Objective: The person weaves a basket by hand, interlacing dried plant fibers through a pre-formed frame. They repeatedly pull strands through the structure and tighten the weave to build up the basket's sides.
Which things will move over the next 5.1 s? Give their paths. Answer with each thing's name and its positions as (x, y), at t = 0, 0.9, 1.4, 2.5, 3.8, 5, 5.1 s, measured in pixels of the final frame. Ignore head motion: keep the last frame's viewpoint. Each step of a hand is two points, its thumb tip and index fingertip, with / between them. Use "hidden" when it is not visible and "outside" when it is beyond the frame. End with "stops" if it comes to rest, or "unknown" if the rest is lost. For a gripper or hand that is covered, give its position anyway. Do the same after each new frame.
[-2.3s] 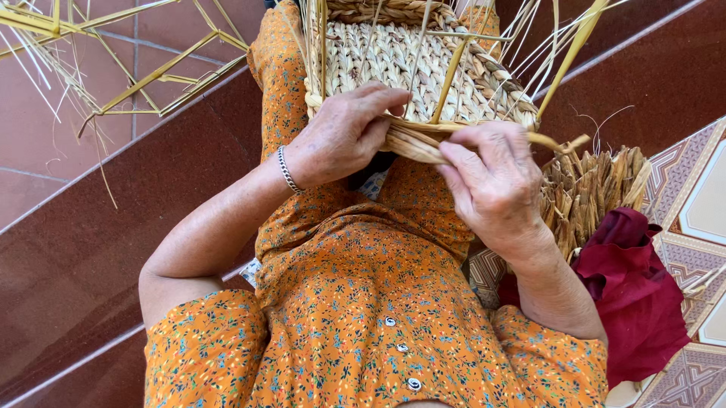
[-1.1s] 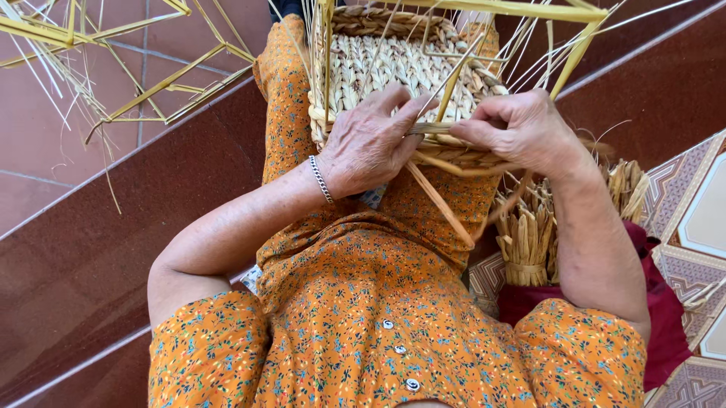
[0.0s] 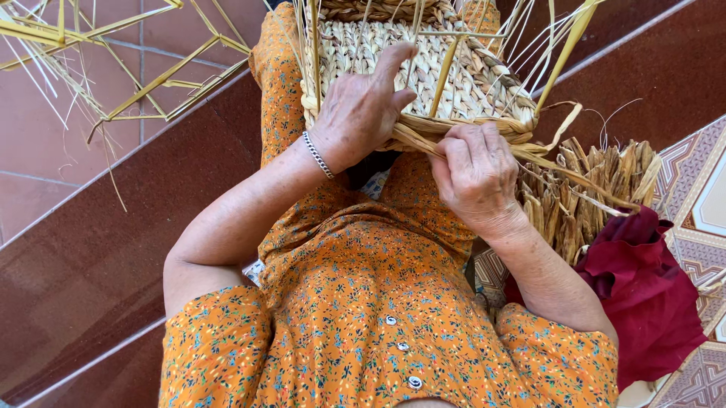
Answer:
woven basket on frame: (411, 68) (419, 78) (410, 66) (398, 61) (378, 74) stops
dried fiber strand: (522, 156) (540, 206) (458, 17) (449, 35) (420, 86) (469, 139) (474, 135)
left hand: (409, 98)/(406, 53) (416, 148)/(423, 133) (416, 92)/(413, 86) (309, 56)/(297, 31) (255, 34)/(250, 15) (373, 105)/(383, 74) (375, 111)/(388, 90)
right hand: (434, 150)/(440, 147) (601, 232)/(612, 222) (467, 95)/(451, 74) (474, 82)/(464, 72) (455, 135)/(439, 133) (437, 216)/(448, 210) (425, 182)/(433, 166)

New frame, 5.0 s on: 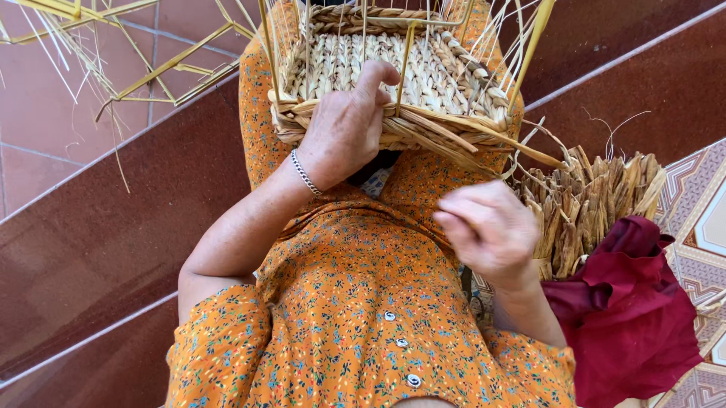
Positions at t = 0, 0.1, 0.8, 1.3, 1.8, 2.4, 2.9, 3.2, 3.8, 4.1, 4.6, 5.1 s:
woven basket on frame: (388, 75) (392, 72) (393, 72) (390, 77) (381, 74) (393, 79) (391, 82) (394, 82) (392, 86) (390, 84) (386, 81) (400, 96)
dried fiber strand: (476, 136) (481, 133) (462, 124) (451, 131) (460, 137) (458, 124) (457, 147) (456, 152) (483, 188) (482, 169) (480, 171) (460, 174)
left hand: (382, 101)/(393, 69) (383, 107)/(396, 87) (402, 101)/(398, 99) (419, 122)/(420, 110) (433, 147)/(419, 131) (414, 136)/(423, 126) (430, 116)/(439, 95) (441, 115)/(437, 113) (444, 140)/(441, 124) (428, 157)/(442, 141) (429, 110)/(425, 102) (411, 134)/(415, 127)
right hand: (442, 212)/(453, 206) (431, 178)/(440, 161) (462, 126)/(468, 113) (462, 125)/(473, 121) (459, 116)/(474, 113) (437, 120)/(473, 118) (441, 170)/(473, 145) (453, 156)/(460, 147) (466, 123)/(479, 120) (473, 121)/(490, 118) (533, 135)/(544, 136) (557, 154)/(555, 156)

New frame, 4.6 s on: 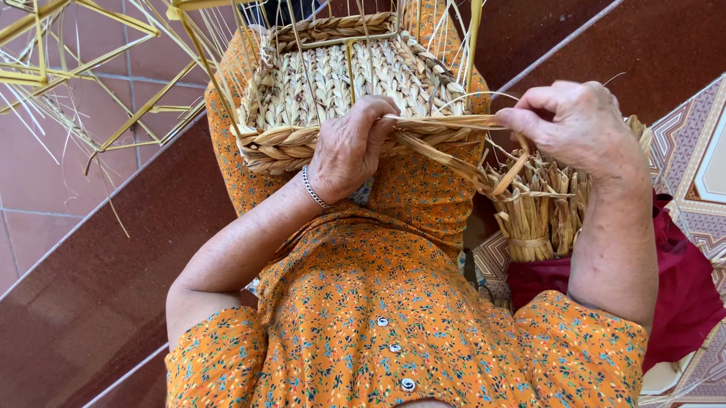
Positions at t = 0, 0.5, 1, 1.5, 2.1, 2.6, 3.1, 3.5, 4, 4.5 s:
woven basket on frame: (349, 91) (365, 103) (366, 101) (370, 82) (366, 79) (367, 80) (361, 73) (364, 77) (369, 76) (365, 81)
dried fiber strand: (454, 164) (436, 169) (434, 176) (458, 154) (460, 149) (461, 146) hidden hidden hidden hidden
dried fiber strand: hidden hidden (640, 152) (509, 109) (554, 132) (505, 117) (511, 136) (623, 67) (517, 90) (491, 121)
left hand: (396, 113)/(390, 106) (382, 138)/(385, 131) (368, 133)/(368, 129) (398, 134)/(398, 129) (412, 128)/(414, 125) (412, 101)/(413, 48) (425, 110)/(445, 78) (433, 130)/(442, 104) (439, 116)/(442, 100) (447, 92)/(442, 80)
right hand: (505, 119)/(517, 119) (534, 133)/(532, 135) (644, 131)/(647, 131) (512, 103)/(528, 100) (427, 114)/(444, 106) (492, 128)/(509, 107) (488, 149)/(491, 122) (514, 48)/(514, 45) (494, 104)/(503, 77) (485, 116)/(502, 112)

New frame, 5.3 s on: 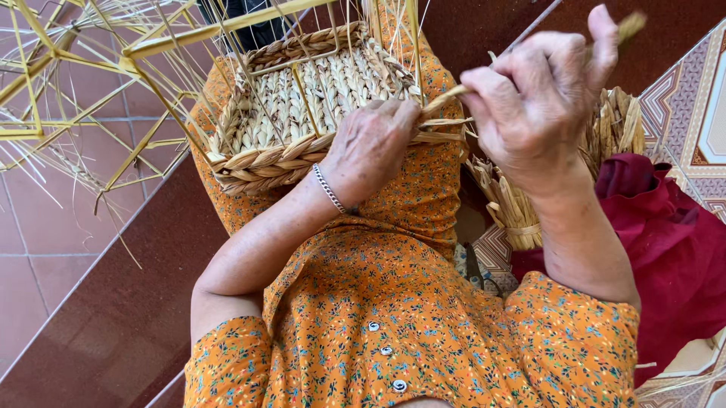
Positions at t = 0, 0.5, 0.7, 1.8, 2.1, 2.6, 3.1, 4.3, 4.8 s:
dried fiber strand: (488, 82) (415, 24) (424, 15) (485, 32) (528, 41) (589, 110) (580, 165) (345, 235) (383, 241)
left hand: (408, 124)/(404, 118) (404, 87)/(394, 62) (412, 99)/(408, 69) (399, 108)/(412, 82) (366, 135)/(374, 122) (412, 133)/(425, 106) (443, 103)/(445, 95) (401, 166)/(411, 147) (415, 78)/(387, 11)
right hand: (475, 93)/(478, 82) (440, 66)/(430, 55) (431, 45)/(419, 32) (534, 56)/(523, 23) (583, 34)/(550, 41) outside/(689, 99) (530, 198)/(566, 154) (427, 74)/(431, 70) (440, 76)/(419, 70)

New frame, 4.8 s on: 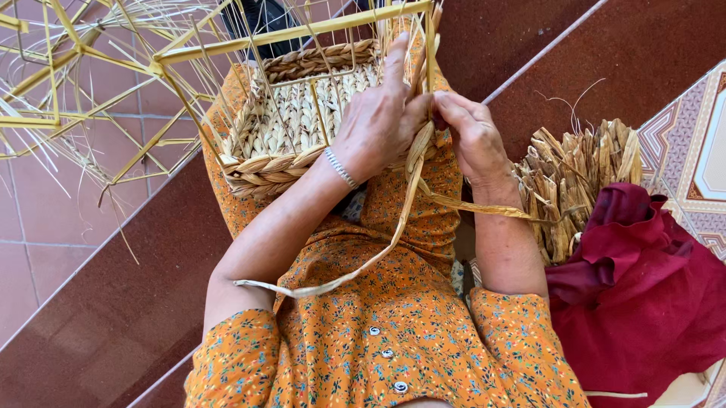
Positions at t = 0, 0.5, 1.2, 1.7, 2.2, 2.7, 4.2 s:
dried fiber strand: (380, 252) (379, 247) (480, 138) (472, 129) (386, 30) hidden hidden
left hand: (420, 101)/(397, 39) (392, 154)/(392, 125) (357, 168)/(372, 136) (408, 146)/(400, 135) (338, 146)/(339, 109) (338, 148)/(356, 123) (372, 117)/(368, 83)
right hand: (443, 101)/(423, 93) (428, 148)/(426, 128) (414, 101)/(418, 96) (413, 100)/(416, 92) (401, 115)/(399, 112) (401, 107)/(407, 108) (402, 117)/(393, 107)

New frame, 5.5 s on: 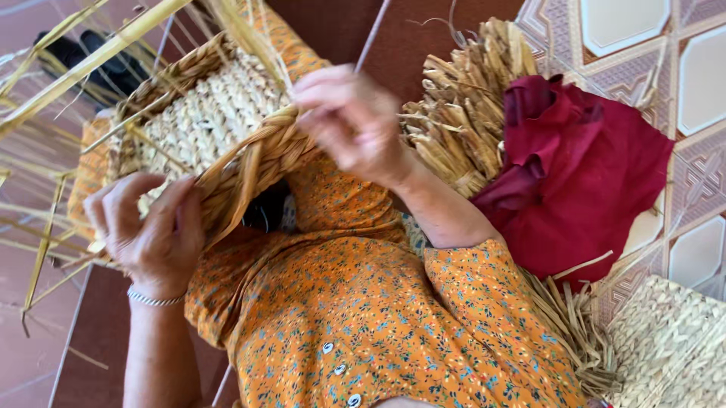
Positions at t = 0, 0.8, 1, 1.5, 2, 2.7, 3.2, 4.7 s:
woven basket on frame: (204, 136) (199, 136) (196, 134) (196, 128) (196, 128) (175, 123) (182, 123) (177, 129)
dried fiber strand: hidden (525, 57) (497, 34) (352, 165) (61, 286) (146, 195) (155, 192) (136, 151)
left hand: (191, 186)/(190, 187) (181, 196)/(183, 194) (187, 183)/(183, 177) (253, 190)/(256, 171) unknown
right hand: (306, 113)/(305, 103) (529, 34)/(529, 31) (496, 28)/(502, 23) (321, 179)/(327, 163) (317, 119)/(309, 104) (260, 133)/(260, 125) (251, 110)/(249, 105) (222, 114)/(214, 101)

